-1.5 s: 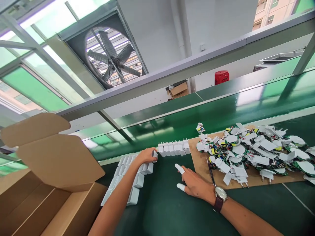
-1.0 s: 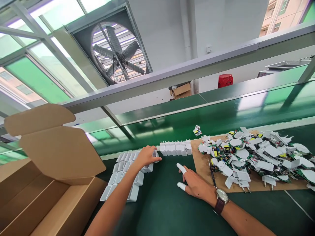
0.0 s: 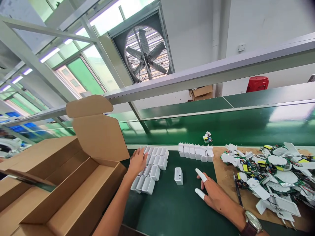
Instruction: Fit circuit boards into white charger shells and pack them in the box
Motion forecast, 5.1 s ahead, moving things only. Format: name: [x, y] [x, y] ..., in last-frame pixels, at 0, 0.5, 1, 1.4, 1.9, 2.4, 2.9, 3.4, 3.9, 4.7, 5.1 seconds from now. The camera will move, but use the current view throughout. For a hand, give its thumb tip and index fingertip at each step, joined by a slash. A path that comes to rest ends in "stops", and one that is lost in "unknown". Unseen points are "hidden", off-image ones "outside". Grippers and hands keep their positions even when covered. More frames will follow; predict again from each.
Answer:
white charger shell: [179, 176] [179, 176] [179, 176] [179, 176] [179, 176] [182, 173] [185, 170] [186, 175] [188, 176] stops
circuit board with white plug cap: [208, 138] [208, 138] [208, 138] [194, 138] [206, 133] [204, 186] [200, 184] [202, 174] [199, 177] [198, 177] [197, 176]
left hand: [148, 154]/[147, 149] [147, 162]/[145, 153] [167, 157]/[168, 145] [196, 137]/[192, 135] [203, 140]/[203, 129] [192, 188]/[198, 163] [188, 179]/[188, 160] [192, 183]/[186, 160] [193, 182]/[192, 164] [191, 179]/[193, 164] [191, 180]/[193, 166]
right hand: [201, 190]/[199, 187] [201, 189]/[196, 180] [200, 191]/[192, 175] [199, 193]/[194, 179] [203, 178]/[200, 172] [199, 182]/[200, 171] [206, 189]/[197, 172] [206, 177]/[202, 163] [203, 183]/[198, 167] [203, 186]/[196, 168] [202, 185]/[195, 167]

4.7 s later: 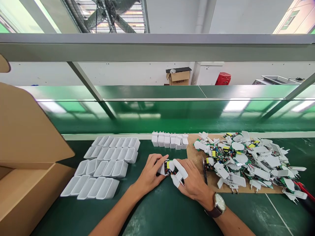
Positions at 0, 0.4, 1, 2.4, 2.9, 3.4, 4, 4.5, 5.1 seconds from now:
white charger shell: [163, 168] [162, 169] [162, 173] [163, 168] [163, 168] [170, 170] [169, 165] [149, 149] [146, 137]
circuit board with white plug cap: [173, 169] [172, 169] [168, 170] [167, 169] [167, 169] [168, 162] [172, 156] [150, 143] [151, 134]
left hand: [165, 170]/[169, 155] [165, 171]/[169, 157] [166, 175]/[170, 158] [163, 173]/[158, 152] [163, 173]/[159, 153] [172, 179]/[163, 156] [170, 175]/[165, 153] [154, 153]/[146, 132] [148, 140]/[148, 135]
right hand: [177, 177]/[172, 160] [176, 176]/[171, 160] [173, 177]/[168, 164] [171, 174]/[165, 168] [171, 176]/[168, 167] [174, 162]/[166, 168] [170, 167]/[170, 161] [172, 165]/[169, 161] [172, 173]/[172, 175]

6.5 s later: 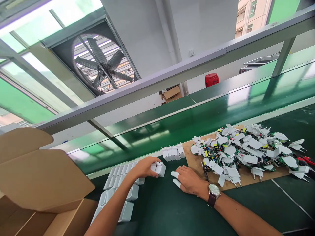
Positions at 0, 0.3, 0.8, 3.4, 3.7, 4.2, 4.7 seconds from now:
white charger shell: [154, 168] [157, 177] [162, 181] hidden hidden hidden hidden
bunch of white chargers: [158, 169] [161, 178] [164, 185] [47, 218] stops
left hand: [157, 176]/[162, 164] [162, 192]/[153, 157] [170, 194]/[157, 166] unknown
right hand: [175, 181]/[174, 178] [174, 190]/[168, 166] [173, 198]/[161, 174] [180, 187]/[171, 173] [173, 193]/[165, 180] [176, 190]/[170, 179] [183, 178]/[182, 177]

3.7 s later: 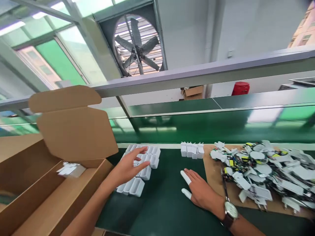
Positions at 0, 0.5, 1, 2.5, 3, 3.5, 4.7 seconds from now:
bunch of white chargers: [190, 150] [194, 150] [188, 154] hidden [78, 169] hidden [75, 167]
white charger: [200, 151] [200, 151] [200, 151] [200, 151] [200, 151] [200, 151] [179, 148]
left hand: [147, 161]/[146, 149] [194, 160]/[196, 148] [185, 160]/[187, 140] unknown
right hand: [186, 189]/[180, 174] [190, 187]/[185, 175] [198, 179]/[196, 177] [202, 175]/[198, 176] unknown

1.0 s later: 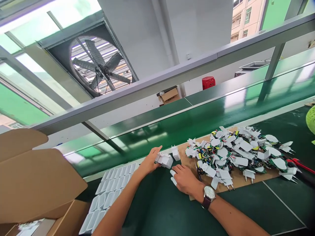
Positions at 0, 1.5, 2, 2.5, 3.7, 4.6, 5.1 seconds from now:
bunch of white chargers: [165, 160] hidden [42, 226] hidden [30, 227] stops
white charger: [176, 154] [176, 154] [176, 154] [176, 154] [149, 158] [20, 233] outside
right hand: [177, 181]/[176, 180] [184, 175]/[181, 177] unknown

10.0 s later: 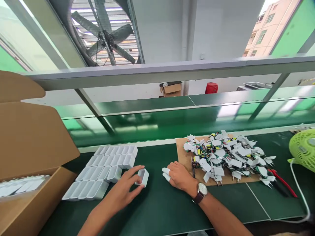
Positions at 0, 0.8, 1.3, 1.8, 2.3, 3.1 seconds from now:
white charger shell: [142, 178] [154, 165] [154, 165] [148, 164] stops
circuit board with white plug cap: hidden [188, 139] [186, 135] [164, 165] [165, 164] [161, 163]
left hand: [139, 184]/[137, 186] [153, 173]/[151, 157] [152, 173]/[151, 156] [147, 170]/[146, 153] [149, 171]/[147, 153] [159, 178]/[154, 158]
right hand: [166, 174]/[168, 176] [190, 145]/[188, 144] [186, 138]/[181, 133] [162, 162]/[162, 161] [169, 169]/[163, 157] [165, 168]/[159, 154]

